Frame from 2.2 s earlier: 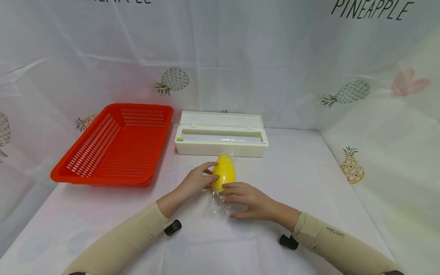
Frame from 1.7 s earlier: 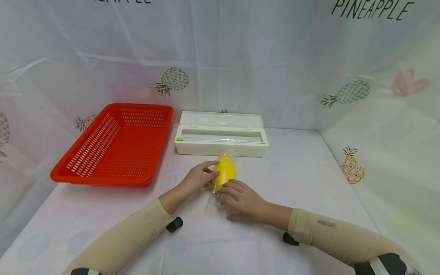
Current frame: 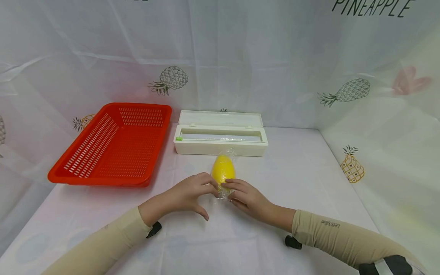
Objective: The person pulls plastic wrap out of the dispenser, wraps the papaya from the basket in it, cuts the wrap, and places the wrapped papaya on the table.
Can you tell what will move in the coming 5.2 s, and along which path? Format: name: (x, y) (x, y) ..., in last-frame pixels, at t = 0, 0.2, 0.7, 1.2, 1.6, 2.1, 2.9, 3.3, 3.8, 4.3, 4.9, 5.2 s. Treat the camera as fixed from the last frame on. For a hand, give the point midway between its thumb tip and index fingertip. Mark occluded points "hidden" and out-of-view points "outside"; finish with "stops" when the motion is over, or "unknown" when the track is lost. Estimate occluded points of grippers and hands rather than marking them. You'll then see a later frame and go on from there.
yellow papaya in plastic wrap: (223, 173) (224, 173) (223, 173) (225, 173) (227, 174) (228, 176) (229, 179) (229, 180) (231, 179) (232, 179) stops
left hand: (213, 211) (216, 207) (215, 198) (220, 179) (223, 176) (225, 176) (224, 187) (224, 187) (227, 186) (232, 184) (236, 182) (237, 183)
right hand: (230, 202) (231, 201) (233, 198) (233, 181) (237, 177) (238, 175) (241, 184) (243, 187) (245, 189) (243, 188) (249, 188) (250, 189)

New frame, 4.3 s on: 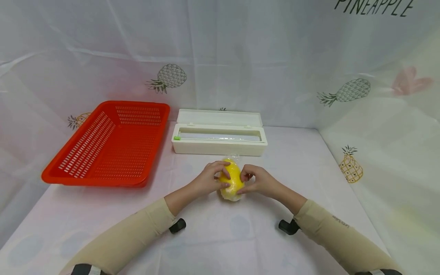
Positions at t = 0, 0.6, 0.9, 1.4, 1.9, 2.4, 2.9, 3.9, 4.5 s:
yellow papaya in plastic wrap: (231, 180) (233, 180) (234, 180) (233, 179) (233, 179) (231, 180) (231, 180) (230, 181) (221, 174)
left hand: (231, 184) (235, 183) (236, 183) (233, 188) (234, 188) (231, 184) (233, 185) (223, 175) (220, 168)
right hand: (242, 189) (248, 188) (249, 190) (248, 189) (247, 190) (245, 188) (249, 181) (234, 174) (228, 175)

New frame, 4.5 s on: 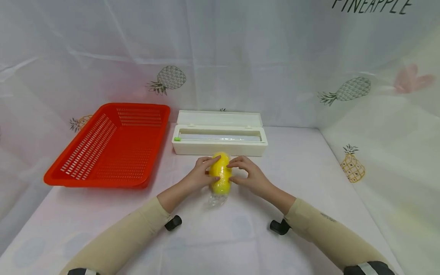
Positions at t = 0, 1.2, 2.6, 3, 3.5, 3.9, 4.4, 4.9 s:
left hand: (221, 169) (221, 163) (224, 171) (225, 182) (229, 178) (226, 170) stops
right hand: (228, 176) (223, 204) (230, 193) (232, 180) (233, 176) (234, 169) (234, 166) (237, 170)

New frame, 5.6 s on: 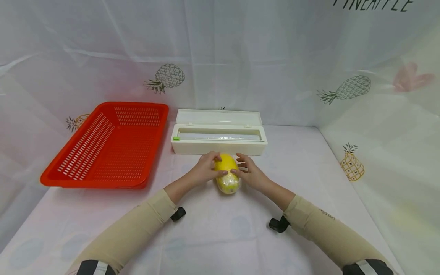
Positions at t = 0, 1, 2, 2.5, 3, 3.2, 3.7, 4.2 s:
left hand: (225, 169) (223, 169) (213, 178) (207, 161) (208, 165) (209, 167) (212, 168) unknown
right hand: (234, 165) (225, 167) (231, 179) (233, 173) (236, 166) (235, 167) (234, 169) unknown

